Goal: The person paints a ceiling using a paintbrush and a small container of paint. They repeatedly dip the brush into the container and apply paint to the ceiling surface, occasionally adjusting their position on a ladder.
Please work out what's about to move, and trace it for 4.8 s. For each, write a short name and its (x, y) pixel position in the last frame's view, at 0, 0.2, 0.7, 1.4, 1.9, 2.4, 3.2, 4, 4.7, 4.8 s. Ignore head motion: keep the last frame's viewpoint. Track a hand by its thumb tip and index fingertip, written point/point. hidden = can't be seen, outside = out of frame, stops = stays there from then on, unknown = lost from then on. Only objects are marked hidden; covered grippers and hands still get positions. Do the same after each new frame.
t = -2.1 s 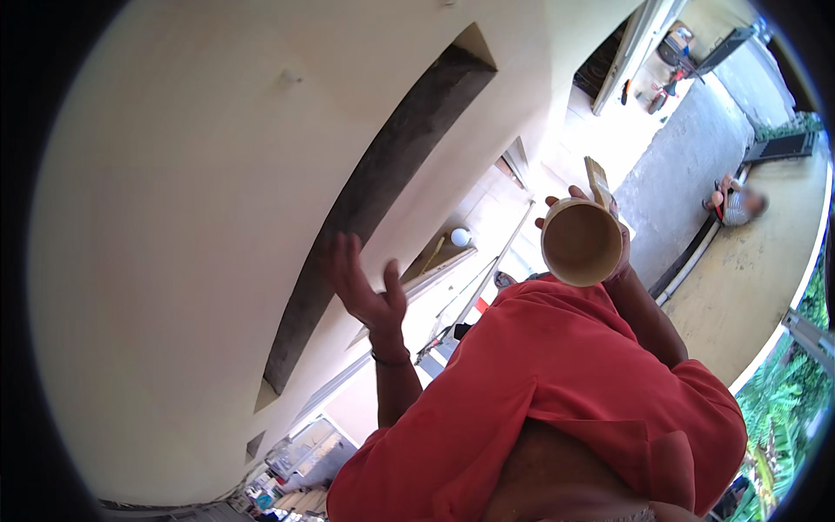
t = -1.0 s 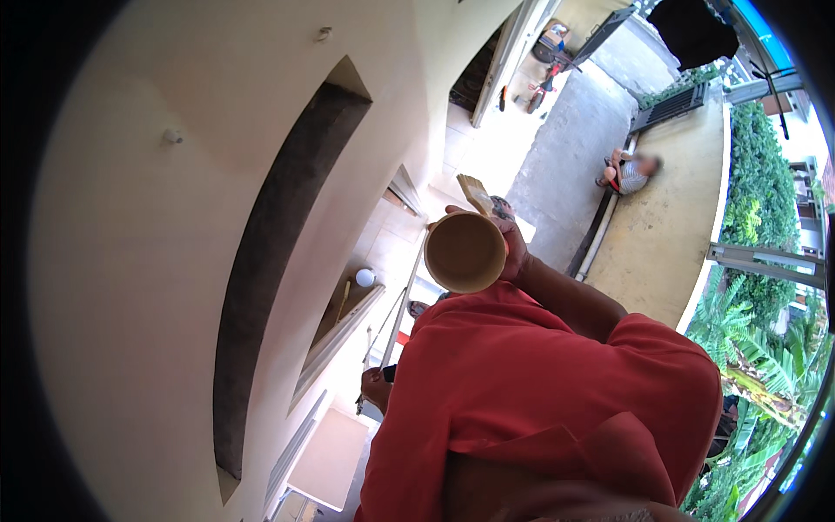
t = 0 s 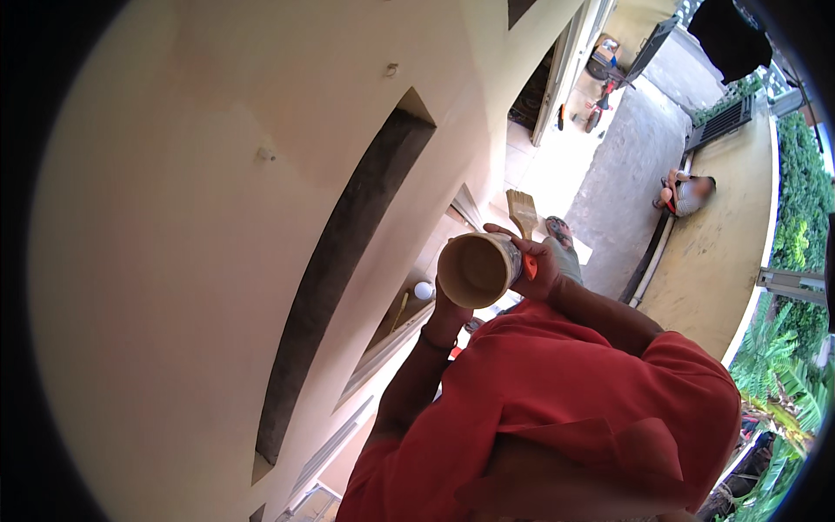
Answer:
small white paint container: (478, 269) (480, 268) (489, 274) (449, 285) (447, 288) (448, 286) (442, 290) (435, 288) (426, 289) (424, 290)
paintbrush with orange-tipped handle: (526, 228) (528, 223) (529, 207) outside (490, 109) (452, 27) (502, 24) (539, 210) (538, 192) (534, 190)
left hand: (454, 253)/(478, 241) (458, 249)/(481, 236) (462, 253)/(494, 243) (429, 262)/(472, 238) (421, 266)/(465, 243) (428, 265)/(466, 240) (419, 270)/(457, 243) (412, 273)/(446, 248) (394, 290)/(436, 255) (389, 295)/(434, 256)
right hand: (517, 238)/(486, 229) (517, 235)/(489, 226) (510, 237)/(491, 232) (487, 22)/(487, 7) (506, 130)/(511, 131) (479, 71)/(479, 52) (520, 84)/(518, 73) (545, 231)/(535, 213) (564, 164)/(552, 165) (558, 164)/(549, 162)

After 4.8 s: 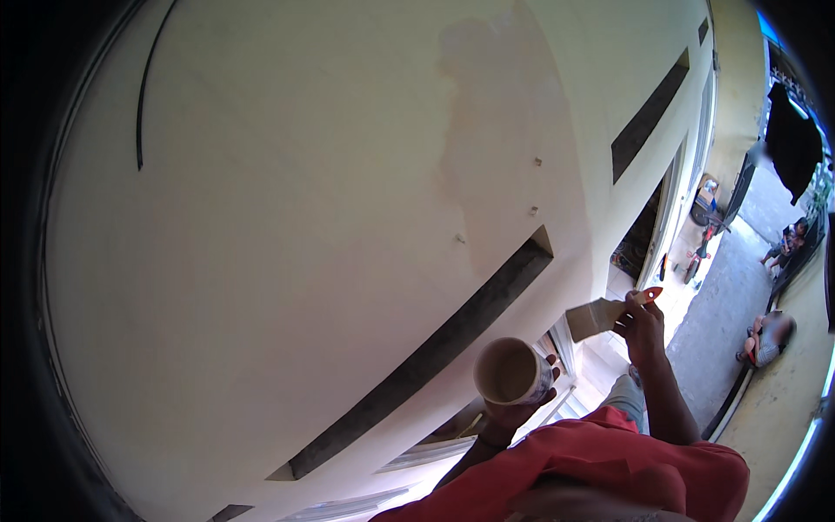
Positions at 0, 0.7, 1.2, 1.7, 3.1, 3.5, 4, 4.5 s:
small white paint container: (513, 372) (517, 351) (521, 353) (523, 352) (517, 360) (512, 356) (505, 353) (500, 351)
paintbrush with orange-tipped handle: (612, 313) (542, 327) (518, 339) (520, 338) (511, 354) (518, 350) (516, 335) (534, 323)
left hand: (486, 368)/(528, 349) (480, 356)/(512, 330) (476, 359)/(504, 336) (479, 359)/(503, 338) (481, 364)/(508, 341) (481, 361)/(506, 338) (473, 360)/(501, 336) (469, 358)/(504, 333)
right hand: (632, 293)/(627, 293) (542, 334)/(540, 310) (512, 351)/(509, 338) (517, 347)/(513, 332) (508, 368)/(513, 351) (512, 356)/(519, 346) (507, 348)/(513, 335) (542, 296)/(545, 302)

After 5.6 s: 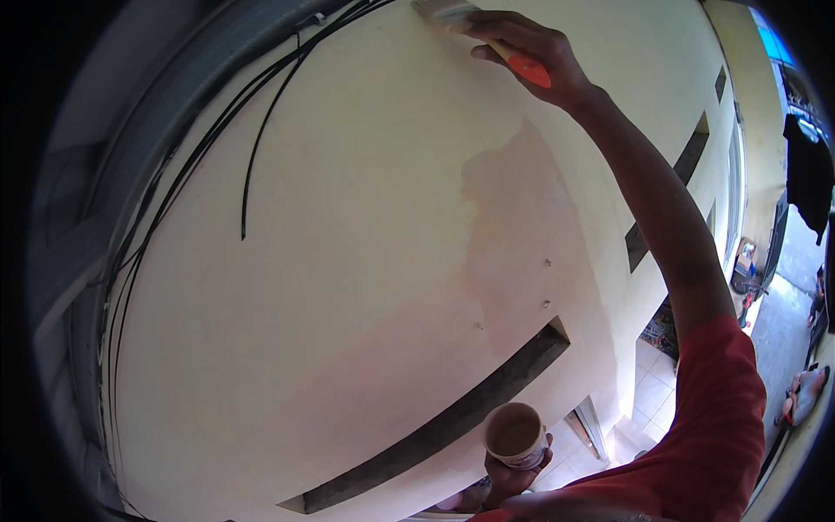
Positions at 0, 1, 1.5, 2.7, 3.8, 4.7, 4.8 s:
paintbrush with orange-tipped handle: (483, 33) (493, 16) (542, 123) (574, 182) (533, 29) (551, 68) (551, 79)
right hand: (481, 55)/(469, 32) (471, 27)/(463, 6) (550, 146)/(544, 129) (576, 201)/(572, 185) (472, 3)/(481, 3) (560, 63)/(563, 62) (557, 84)/(561, 84)

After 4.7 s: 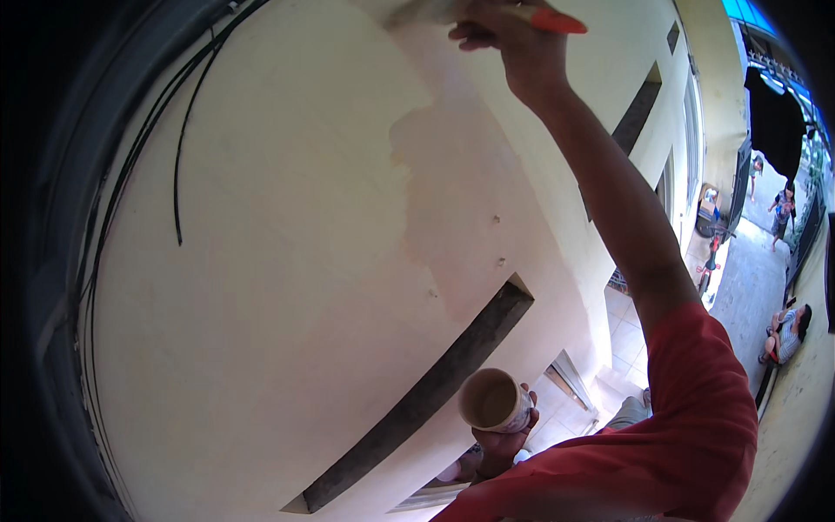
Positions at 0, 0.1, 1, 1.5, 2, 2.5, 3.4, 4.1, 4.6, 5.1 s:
paintbrush with orange-tipped handle: (476, 12) (478, 24) (504, 42) (518, 53) outside (550, 169) hidden (493, 40) (567, 286) (540, 328)
right hand: (485, 6)/(490, 5) (484, 27)/(490, 28) outside (500, 37)/(518, 41) outside (548, 172)/(557, 171) outside (488, 40)/(495, 42) (564, 287)/(572, 268) (548, 328)/(546, 297)

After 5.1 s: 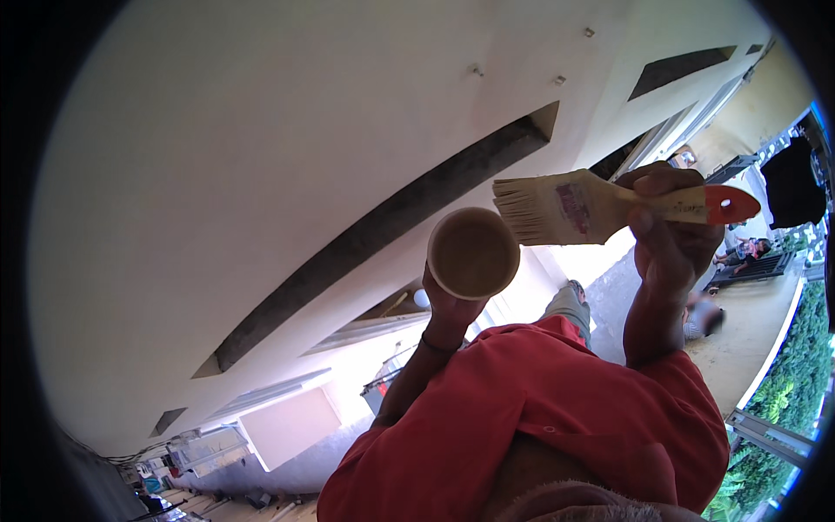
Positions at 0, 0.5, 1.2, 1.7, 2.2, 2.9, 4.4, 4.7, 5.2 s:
small white paint container: (474, 253) (492, 250) (495, 248) (497, 247) (497, 246) (474, 246) (459, 257) (459, 252) (456, 251)
paintbrush with orange-tipped handle: (620, 206) (542, 239) (519, 234) (545, 229) (561, 219) (552, 198) hidden hidden hidden
right hand: (632, 213)/(647, 174) (523, 255)/(530, 228) (509, 251)/(509, 225) (532, 247)/(535, 222) (560, 221)/(570, 197) (577, 180)/(562, 182) unknown

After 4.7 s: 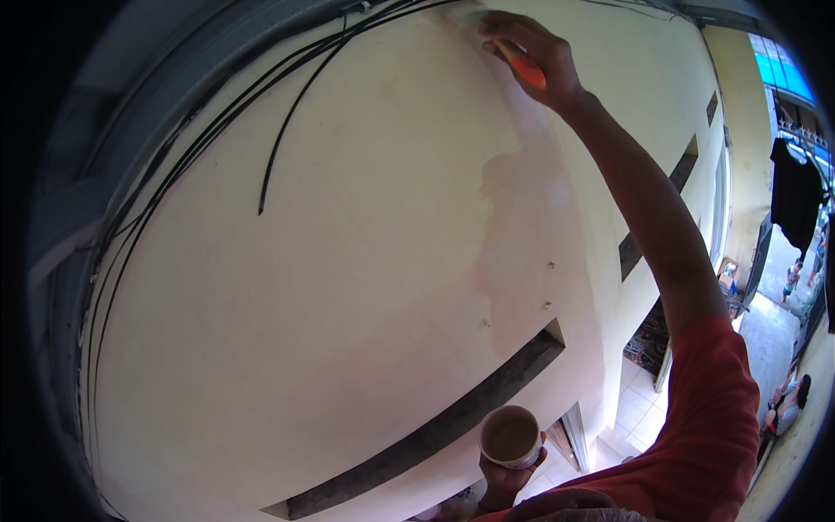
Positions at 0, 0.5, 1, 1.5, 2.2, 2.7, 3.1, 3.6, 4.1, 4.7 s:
paintbrush with orange-tipped handle: (498, 43) (495, 30) (540, 157) (522, 108) (554, 170) (548, 102) (508, 118) (487, 40) (472, 33) (490, 74)
right hand: (486, 44)/(484, 29) (480, 35)/(479, 18) (547, 175)/(543, 162) (533, 111)/(523, 92) (554, 189)/(558, 179) (547, 106)/(545, 97) (510, 130)/(507, 126) (479, 36)/(471, 28) (465, 37)/(460, 28) (486, 83)/(477, 79)

